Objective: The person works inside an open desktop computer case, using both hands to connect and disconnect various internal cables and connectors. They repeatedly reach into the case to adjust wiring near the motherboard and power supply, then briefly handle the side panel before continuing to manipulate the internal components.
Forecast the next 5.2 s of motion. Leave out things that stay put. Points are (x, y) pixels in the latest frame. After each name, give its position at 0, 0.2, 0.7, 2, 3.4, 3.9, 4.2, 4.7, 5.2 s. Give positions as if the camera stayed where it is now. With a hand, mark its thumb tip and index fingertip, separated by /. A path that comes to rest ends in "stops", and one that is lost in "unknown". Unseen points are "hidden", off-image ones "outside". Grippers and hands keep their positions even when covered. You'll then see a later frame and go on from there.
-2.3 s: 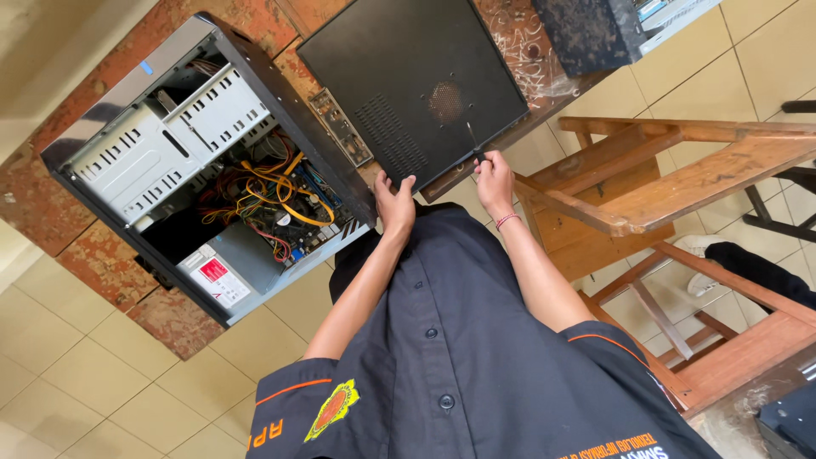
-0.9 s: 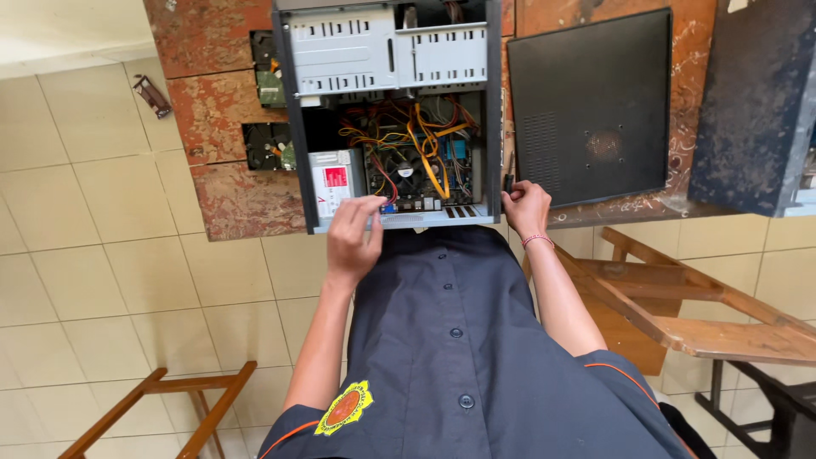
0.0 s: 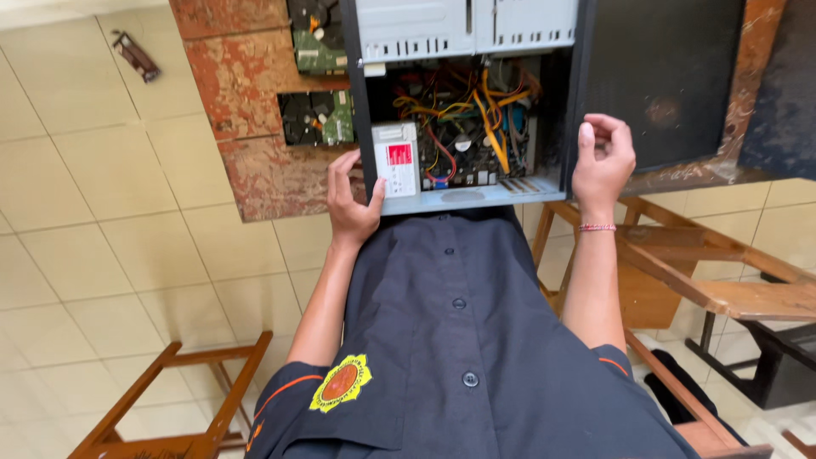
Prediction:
small black-handled screwdriver: hidden hidden hidden hidden hidden hidden hidden (577, 148) (586, 165)
left hand: (382, 177)/(357, 152) (380, 178)/(357, 154) (339, 198)/(337, 191) (353, 160)/(347, 155) (329, 167)/(332, 173) (346, 181)/(345, 185) (349, 178)/(348, 180) (347, 189)/(335, 186) (338, 186)/(330, 180)
right hand: (589, 123)/(591, 116) (576, 128)/(588, 116) (570, 132)/(576, 121) (572, 130)/(577, 121) (577, 129)/(585, 121) (581, 128)/(589, 121) (590, 129)/(593, 124) (576, 157)/(584, 147) (579, 163)/(586, 149)

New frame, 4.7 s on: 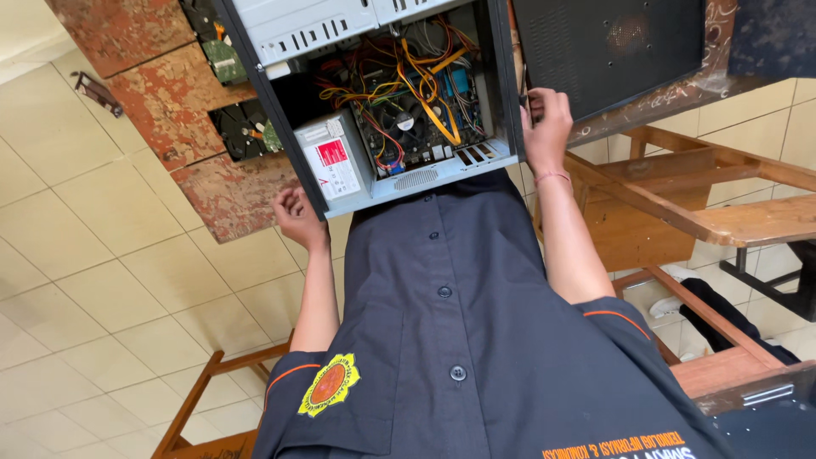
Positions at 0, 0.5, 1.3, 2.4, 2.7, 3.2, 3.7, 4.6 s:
small black-handled screwdriver: (525, 97) (539, 113) (426, 186) (387, 213) (392, 220) (403, 235) (414, 243) hidden
left hand: (300, 191)/(286, 190) (272, 195)/(263, 190) (399, 169)/(400, 156) (377, 190)/(371, 184) (378, 199)/(375, 189) (384, 207)/(382, 198) (397, 220)/(401, 211) (416, 198)/(427, 195)
right hand: (527, 106)/(532, 94) (532, 112)/(536, 95) (424, 193)/(403, 168) (380, 215)/(364, 195) (385, 220)/(368, 200) (409, 239)/(389, 222) (411, 245)/(390, 220) (429, 223)/(409, 195)

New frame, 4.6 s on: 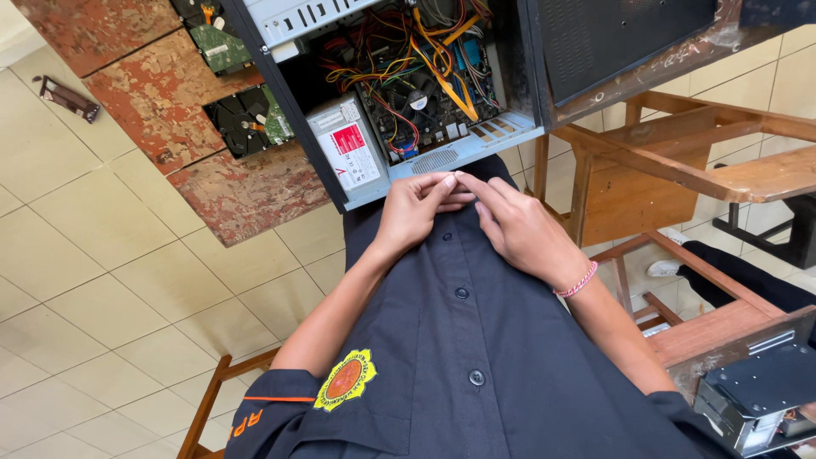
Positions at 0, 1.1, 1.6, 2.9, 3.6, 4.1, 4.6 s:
left hand: (455, 180)/(465, 177) (449, 175)/(451, 164) (452, 141)/(469, 129) (447, 135)/(462, 115) (449, 131)/(461, 114) (454, 132)/(473, 117) (462, 125)/(478, 117)
right hand: (479, 205)/(455, 178) (514, 148)/(495, 138) (497, 128)/(491, 137) (486, 132)/(478, 120) (496, 122)/(486, 108) (482, 125)/(481, 111) (488, 114)/(492, 89)

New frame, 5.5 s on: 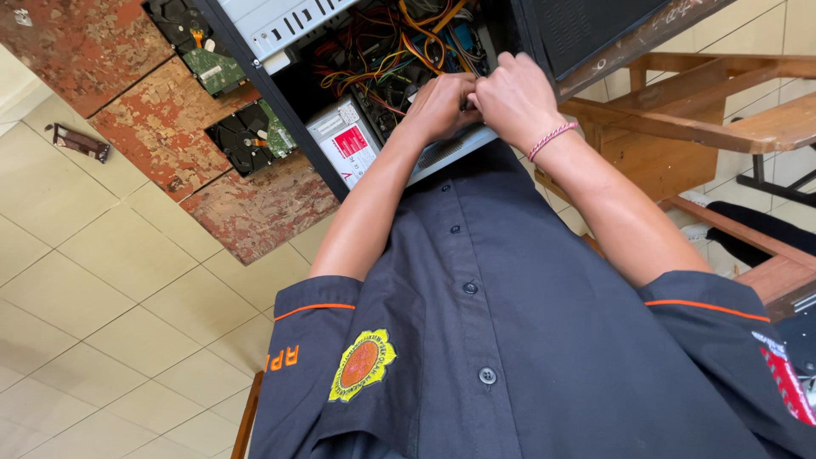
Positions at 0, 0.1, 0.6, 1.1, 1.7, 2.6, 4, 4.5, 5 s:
right hand: (469, 97)/(491, 97) (475, 98)/(492, 97) (474, 120)/(502, 114) (483, 103)/(494, 100) (482, 103)/(487, 113) (481, 96)/(492, 109) (472, 103)/(481, 114) (479, 96)/(486, 109) (476, 106)/(490, 114)

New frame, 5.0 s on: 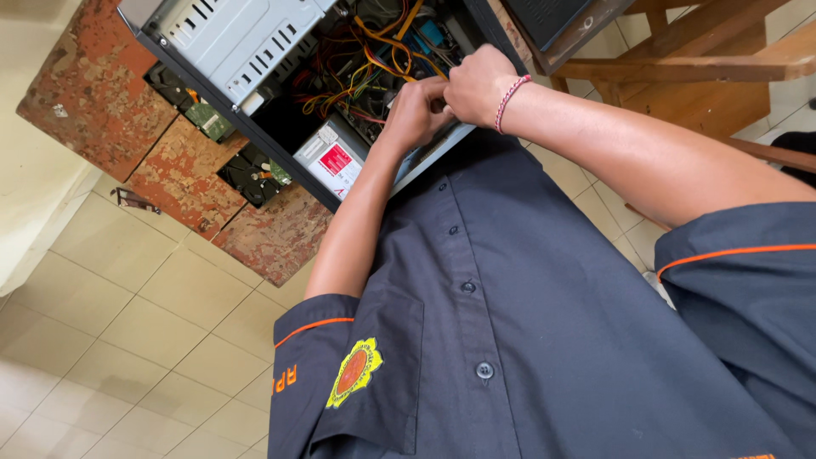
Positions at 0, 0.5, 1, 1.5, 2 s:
left hand: (454, 109)/(450, 110) (451, 108)/(451, 107) (446, 109)/(452, 108) (457, 108)/(455, 104) (455, 114)/(464, 92)

